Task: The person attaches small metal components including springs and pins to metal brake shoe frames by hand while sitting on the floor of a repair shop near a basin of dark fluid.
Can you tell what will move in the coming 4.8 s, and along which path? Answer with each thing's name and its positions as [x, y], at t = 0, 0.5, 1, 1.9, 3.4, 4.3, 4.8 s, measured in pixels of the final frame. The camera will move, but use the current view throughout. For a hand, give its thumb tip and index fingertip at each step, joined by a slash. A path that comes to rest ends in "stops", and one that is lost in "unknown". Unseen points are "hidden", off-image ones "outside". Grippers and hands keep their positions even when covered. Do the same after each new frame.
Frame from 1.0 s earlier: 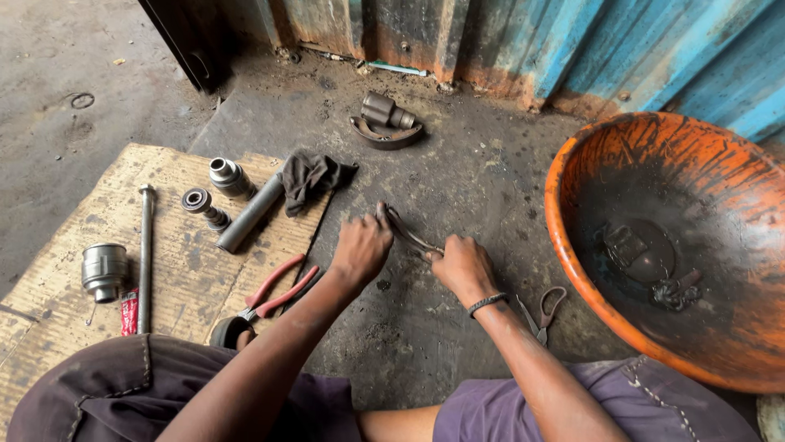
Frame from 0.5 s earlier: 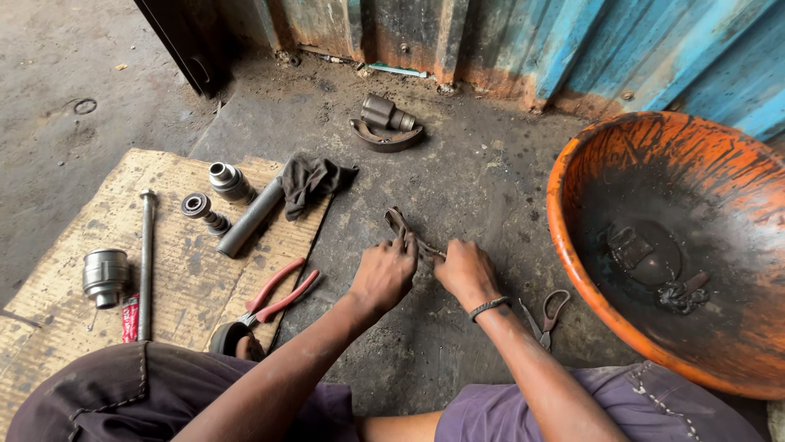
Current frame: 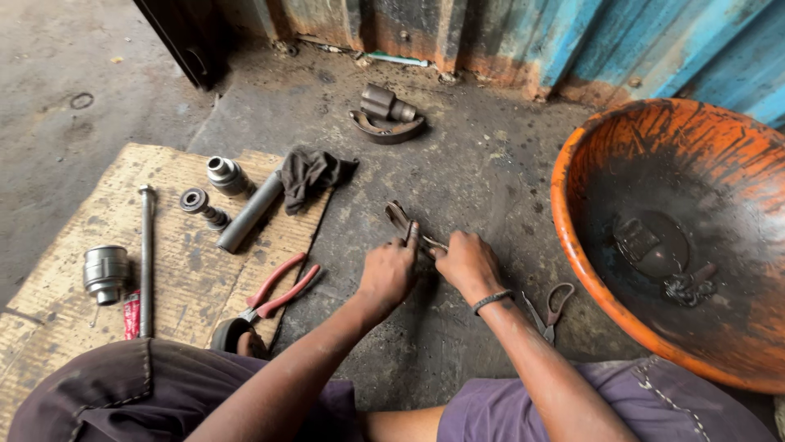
left hand: [406, 263]/[412, 223] [404, 254]/[405, 245] [379, 235]/[383, 186] [419, 258]/[426, 239] [384, 243]/[412, 222] [425, 249]/[425, 244] [419, 251]/[434, 226]
right hand: [433, 250]/[452, 252] [433, 250]/[451, 254] [429, 251]/[450, 258] [439, 253]/[451, 247] [427, 254]/[445, 247] [440, 254]/[445, 236] [446, 253]/[444, 237]

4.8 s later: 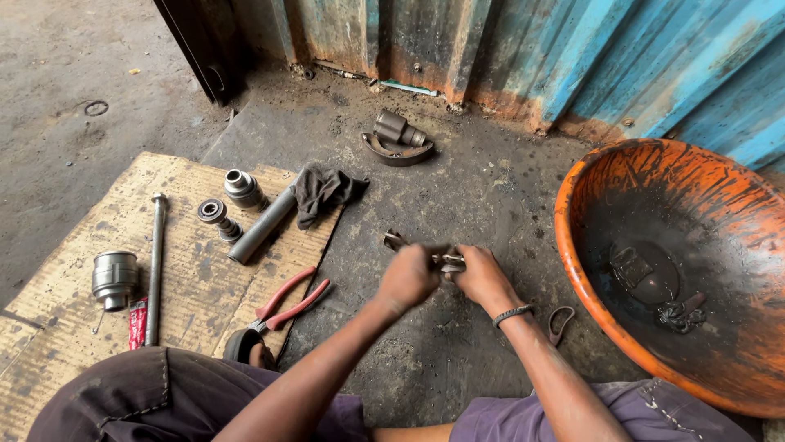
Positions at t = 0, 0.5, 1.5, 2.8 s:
left hand: [430, 267]/[444, 243] [426, 283]/[438, 276] [430, 283]/[449, 250] [427, 279]/[443, 251]

